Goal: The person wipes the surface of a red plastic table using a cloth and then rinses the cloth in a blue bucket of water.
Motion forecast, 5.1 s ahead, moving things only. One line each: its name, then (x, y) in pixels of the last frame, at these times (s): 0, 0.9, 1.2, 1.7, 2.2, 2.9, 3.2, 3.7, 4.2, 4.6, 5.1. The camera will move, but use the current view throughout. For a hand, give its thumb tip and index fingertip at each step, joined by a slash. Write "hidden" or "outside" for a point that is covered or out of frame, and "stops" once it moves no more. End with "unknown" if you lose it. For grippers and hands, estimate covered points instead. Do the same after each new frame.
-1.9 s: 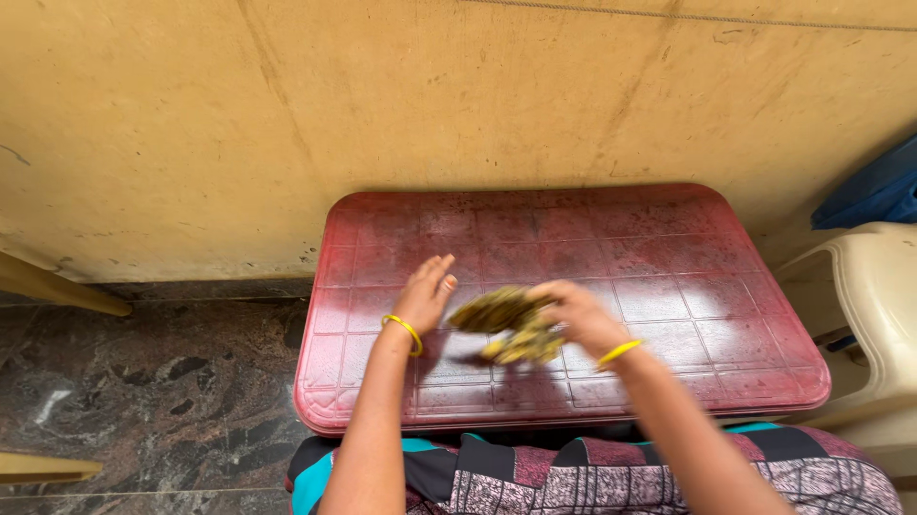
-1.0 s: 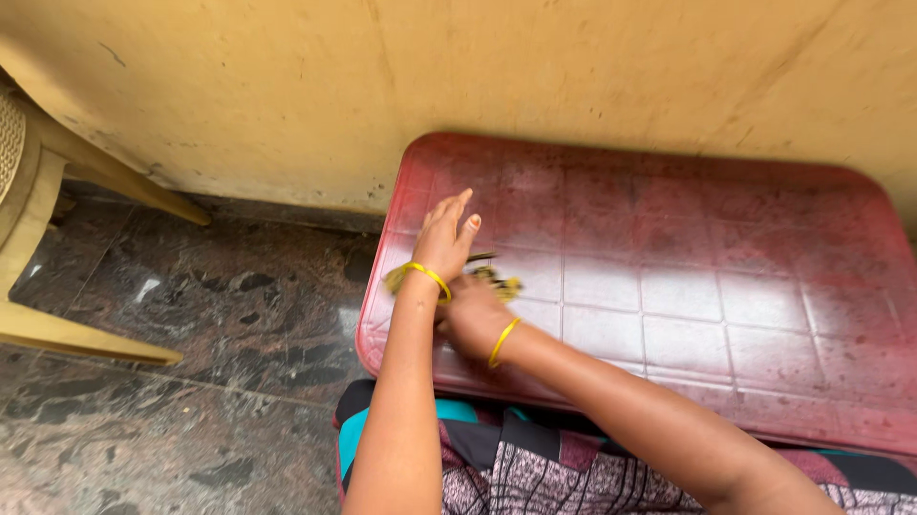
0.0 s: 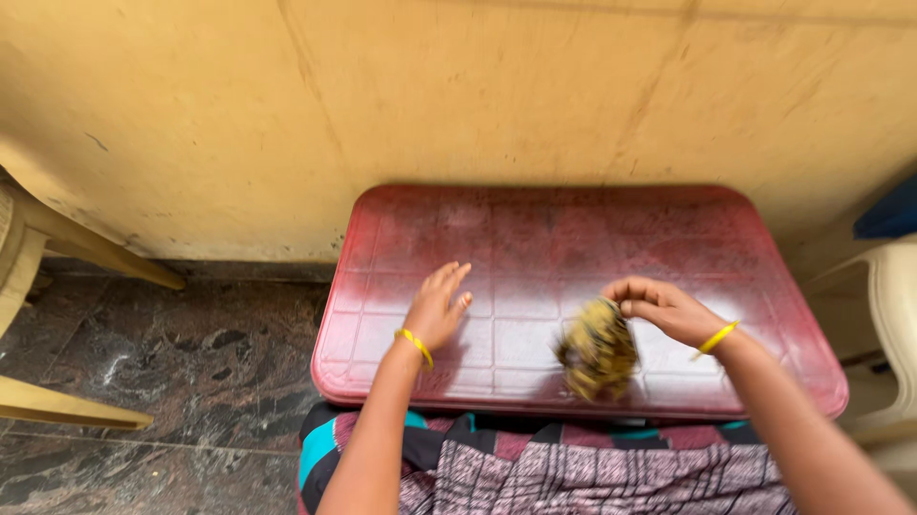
yellow and black patterned cloth: (598, 351) (768, 331) (655, 230) (613, 254) (554, 271) (529, 311) (712, 331) (616, 277) (738, 280) (715, 314) (664, 275)
left hand: (468, 299)/(466, 269) (779, 385)/(794, 361) (665, 255)/(666, 232) (645, 281)/(629, 263) (562, 306)/(556, 277) (559, 321)/(558, 313) (705, 317)/(700, 316) (512, 281)/(493, 250) stops
right hand: (627, 311)/(611, 303) (813, 276)/(813, 267) (798, 272)/(793, 264) (768, 268)/(764, 262) (763, 269)/(757, 265) (744, 272)/(739, 267) (754, 272)/(748, 267) (666, 281)/(656, 271) (752, 312)/(765, 292) (695, 358)/(689, 350) (752, 262)/(759, 251)

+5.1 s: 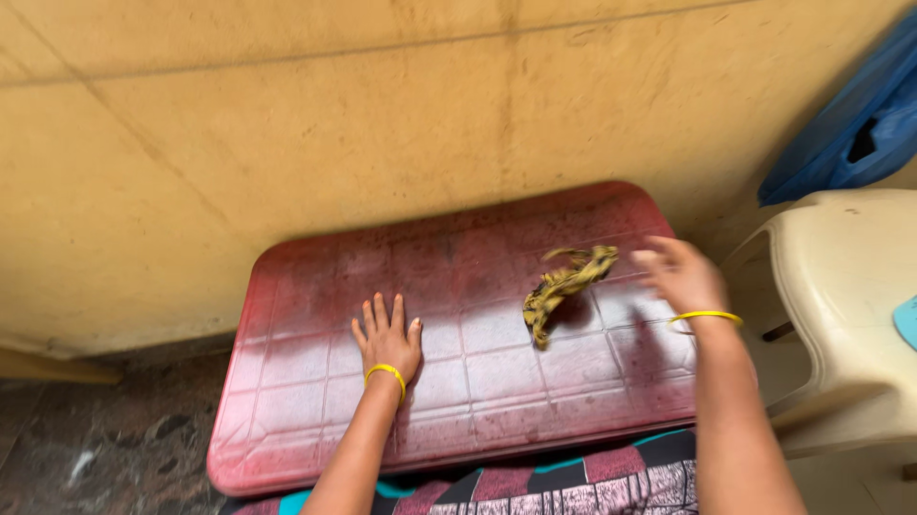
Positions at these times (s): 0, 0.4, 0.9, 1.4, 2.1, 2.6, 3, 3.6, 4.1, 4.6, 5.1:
yellow and black patterned cloth: (565, 283) (578, 271) (576, 182) (618, 275) (531, 278) (618, 330) (661, 329) (389, 402) (632, 297) (578, 282) (357, 373)
left hand: (417, 323)/(395, 295) (594, 315)/(594, 288) (599, 221)/(599, 193) (589, 316)/(589, 297) (566, 325)/(579, 318) (427, 333)/(414, 301) (378, 375)/(373, 335) (359, 348)/(358, 323) (345, 352)/(340, 324) (355, 343)/(346, 315) (323, 327)/(317, 310)
right hand: (640, 255)/(649, 241) (699, 250)/(699, 243) (693, 256)/(692, 250) (709, 253)/(705, 248) (674, 251)/(669, 247) (632, 294)/(628, 291) (706, 345)/(710, 327) (383, 458)/(374, 438) (678, 292)/(679, 278) (552, 311)/(554, 298) (371, 355)/(357, 348)

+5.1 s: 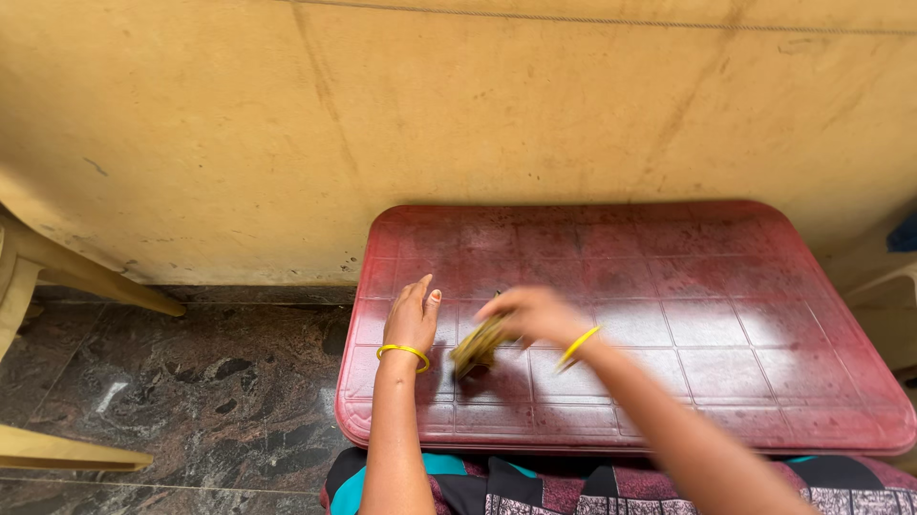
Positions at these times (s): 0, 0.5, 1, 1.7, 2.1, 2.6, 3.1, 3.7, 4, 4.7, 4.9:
yellow and black patterned cloth: (479, 345) (619, 273) (433, 368) (481, 235) (397, 218) (545, 349) (499, 290) (433, 415) (634, 414) (498, 358) (491, 351)
left hand: (437, 292)/(427, 274) (445, 297)/(431, 274) (420, 296)/(412, 269) (420, 289)/(402, 261) (396, 287)/(381, 261) (413, 300)/(410, 288) (405, 300)/(403, 287) (387, 283)/(381, 264) (402, 290)/(397, 270) (438, 341)/(444, 331) (516, 397)/(516, 372)
right hand: (501, 329)/(482, 319) (617, 259)/(631, 271) (439, 377)/(427, 362) (489, 215)/(505, 217) (400, 263)/(385, 257) (575, 357)/(573, 365) (479, 275)/(487, 266) (476, 442)/(446, 443) (674, 444)/(659, 450) (623, 326)/(601, 318) (718, 310)/(709, 294)

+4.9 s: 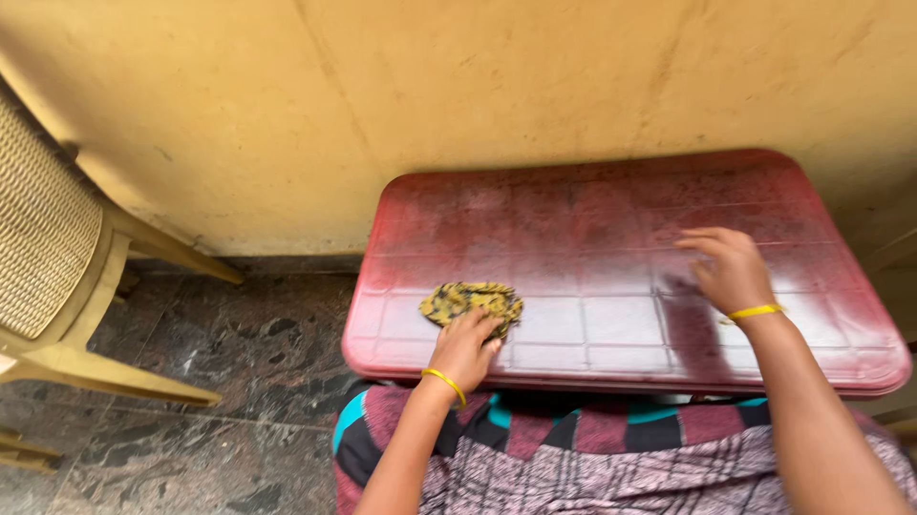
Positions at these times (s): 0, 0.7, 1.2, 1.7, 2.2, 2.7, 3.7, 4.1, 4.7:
yellow and black patterned cloth: (471, 303) (730, 294) (562, 215) (383, 292) (749, 311) (601, 285) (849, 289) (538, 303) (670, 221)
left hand: (492, 344)/(494, 322) (788, 382)/(781, 328) (575, 242)/(565, 221) (410, 299)/(394, 283) (744, 319)/(747, 303) (474, 283)/(470, 260) (501, 295)/(498, 261) (500, 281)/(500, 265) (502, 285)/(499, 263)
right hand: (693, 263)/(682, 246) (887, 241)/(888, 231) (834, 237)/(827, 229) (801, 235)/(793, 230) (793, 234)/(786, 229) (703, 247)/(698, 238) (780, 315)/(802, 295) (552, 339)/(533, 326) (707, 220)/(710, 207)

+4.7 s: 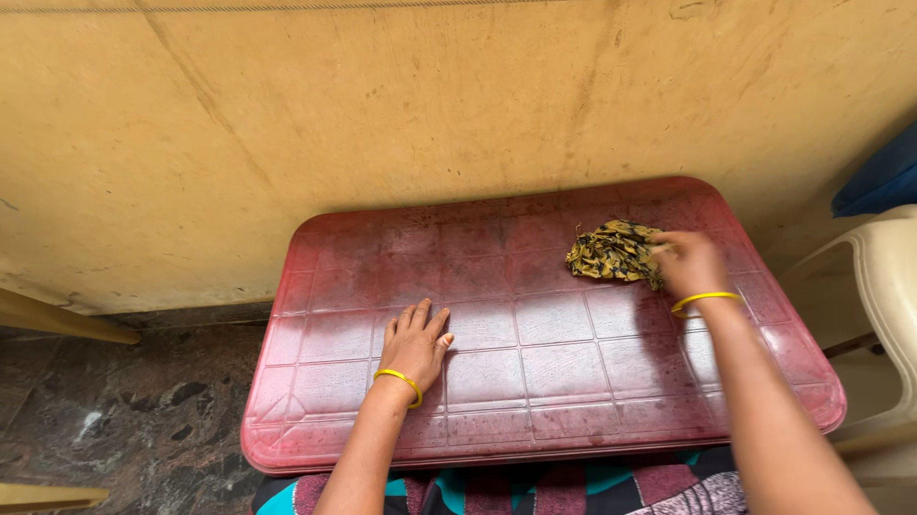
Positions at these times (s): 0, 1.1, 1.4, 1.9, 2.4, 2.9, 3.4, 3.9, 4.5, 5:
yellow and black patterned cloth: (616, 253) (787, 354) (544, 384) (564, 329) (409, 280) (460, 333) (268, 365) (565, 391) (489, 323) (697, 252)
left hand: (450, 336)/(445, 309) (449, 340)/(441, 300) (452, 339)/(444, 302) (502, 344)/(500, 305) (417, 325)/(403, 299) (517, 366)/(525, 345) (316, 363)/(305, 346) (578, 399)/(598, 375) (415, 305)/(401, 276) (464, 347)/(452, 298)
right hand: (652, 251)/(654, 238) (764, 390)/(778, 380) (530, 439)/(524, 422) (652, 292)/(656, 270) (655, 296)/(659, 282) (651, 301)/(653, 288) (649, 295)/(653, 283) (643, 295)/(646, 284) (515, 337)/(503, 324) (692, 279)/(699, 262)

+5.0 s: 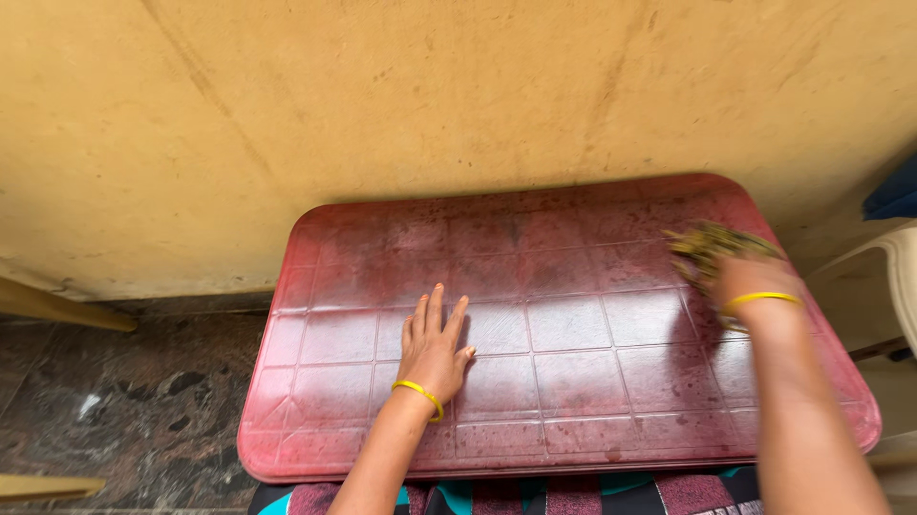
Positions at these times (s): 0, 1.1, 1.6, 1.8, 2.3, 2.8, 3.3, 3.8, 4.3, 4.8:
yellow and black patterned cloth: (719, 255) (563, 293) (580, 263) (717, 268) (576, 332) (547, 339) (422, 286) (451, 351) (509, 313) (648, 247)
left hand: (472, 351)/(461, 299) (447, 330)/(434, 302) (458, 338)/(449, 304) (458, 340)/(449, 305) (458, 331)/(450, 298) (471, 315)/(463, 287) (423, 324)/(409, 303) (512, 361)/(503, 359) (413, 299)/(400, 272) (457, 346)/(446, 296)
right hand: (713, 283)/(720, 265) (653, 266)/(662, 244) (566, 323)/(560, 289) (706, 320)/(723, 306) (552, 392)/(536, 385) (630, 272)/(629, 252) (649, 271)/(649, 255) (643, 277)/(641, 266) (588, 302)/(582, 285) (652, 291)/(654, 269)

